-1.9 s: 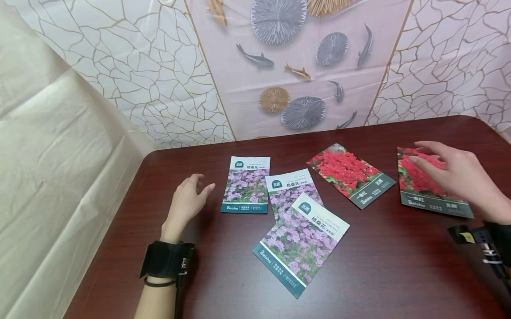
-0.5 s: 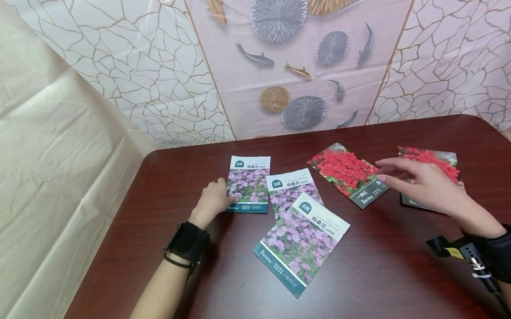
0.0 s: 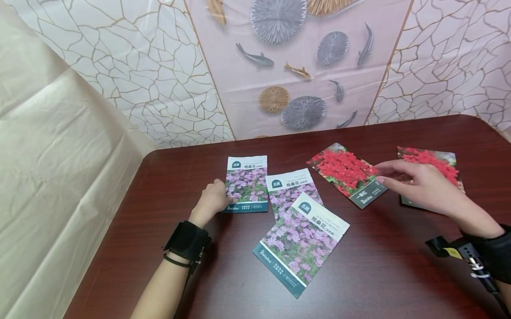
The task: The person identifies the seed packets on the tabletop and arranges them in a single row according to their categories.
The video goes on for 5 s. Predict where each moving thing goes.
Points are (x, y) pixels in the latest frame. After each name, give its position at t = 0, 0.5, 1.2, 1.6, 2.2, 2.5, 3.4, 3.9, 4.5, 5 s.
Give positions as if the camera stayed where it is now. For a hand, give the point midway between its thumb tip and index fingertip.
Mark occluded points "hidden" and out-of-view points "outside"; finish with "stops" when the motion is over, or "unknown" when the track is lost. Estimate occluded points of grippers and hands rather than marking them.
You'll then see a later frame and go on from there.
purple flower seed packet: (246, 184) (245, 185) (233, 178) (214, 177) (191, 191) (188, 193) (183, 199) stops
left hand: (234, 193) (233, 198) (218, 190) (198, 190) (177, 203) (173, 207) (167, 216) (165, 217) (162, 210) (178, 193)
right hand: (379, 176) (376, 181) (383, 177) (396, 169) (407, 164) (408, 163) (407, 168) (407, 168) (407, 169) (404, 165)

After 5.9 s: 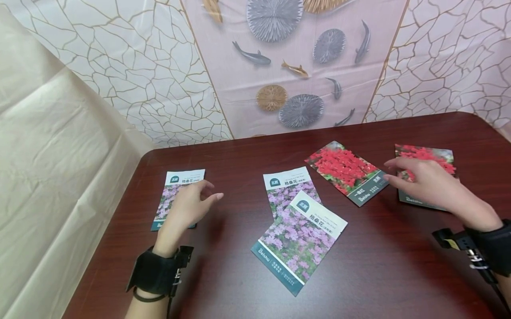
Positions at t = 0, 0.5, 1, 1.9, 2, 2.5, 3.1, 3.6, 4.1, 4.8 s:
left hand: (223, 192) (251, 202) (271, 222) (273, 237) (273, 237) (273, 237) (272, 233) (271, 224) (272, 225) (272, 229)
right hand: (388, 173) (377, 179) (359, 193) (345, 210) (346, 212) (348, 217) (347, 217) (347, 215) (346, 214) (347, 210)

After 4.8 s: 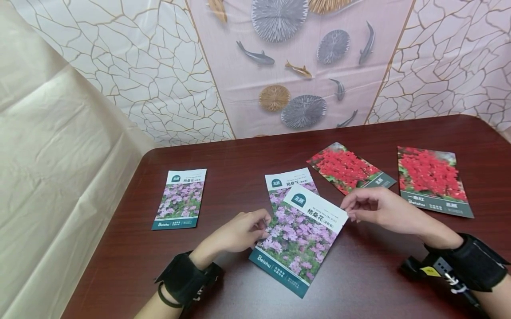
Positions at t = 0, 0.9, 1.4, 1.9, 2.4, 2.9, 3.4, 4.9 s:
purple flower seed packet: (299, 239) (288, 223) (266, 205) (242, 191) (230, 191) (230, 193) stops
left hand: (274, 230) (263, 221) (245, 208) (225, 196) (216, 195) (215, 196) (215, 198) (250, 215)
right hand: (349, 212) (353, 202) (360, 194) (366, 188) (373, 183) (381, 178) (383, 177) (375, 187)

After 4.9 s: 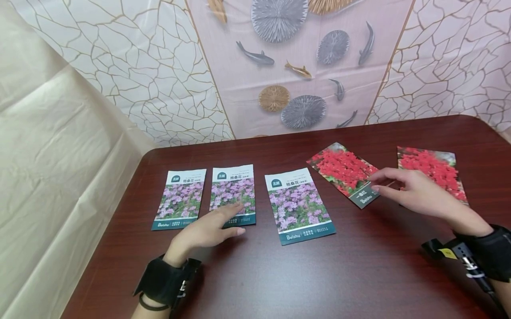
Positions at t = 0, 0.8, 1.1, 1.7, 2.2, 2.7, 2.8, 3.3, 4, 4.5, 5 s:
left hand: (249, 216) (248, 221) (245, 219) (246, 212) (245, 199) (260, 200) (265, 202) (275, 204) (279, 204) (286, 210) (282, 209)
right hand: (375, 187) (372, 190) (372, 190) (372, 189) (367, 192) (357, 197) (356, 198) (350, 201) (345, 210) stops

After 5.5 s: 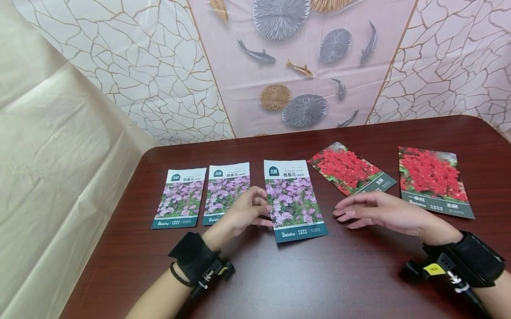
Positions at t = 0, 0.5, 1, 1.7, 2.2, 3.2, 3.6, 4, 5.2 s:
purple flower seed packet: (294, 200) (283, 190) (278, 191) (281, 190) (280, 189) (281, 189) hidden hidden (279, 189)
left hand: (275, 202) (265, 193) (260, 191) (260, 188) (272, 198) (294, 231) unknown

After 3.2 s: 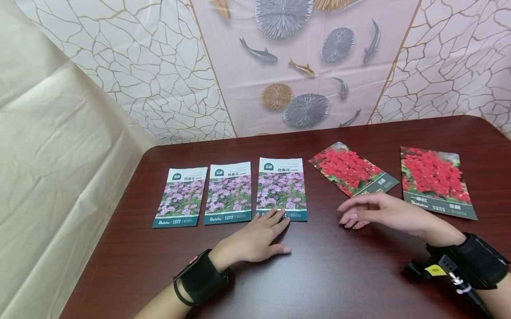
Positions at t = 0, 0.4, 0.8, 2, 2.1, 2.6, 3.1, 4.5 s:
red flower seed packet: (436, 182) (436, 182) (436, 182) (436, 182) (436, 182) (436, 182) (436, 182) (424, 180)

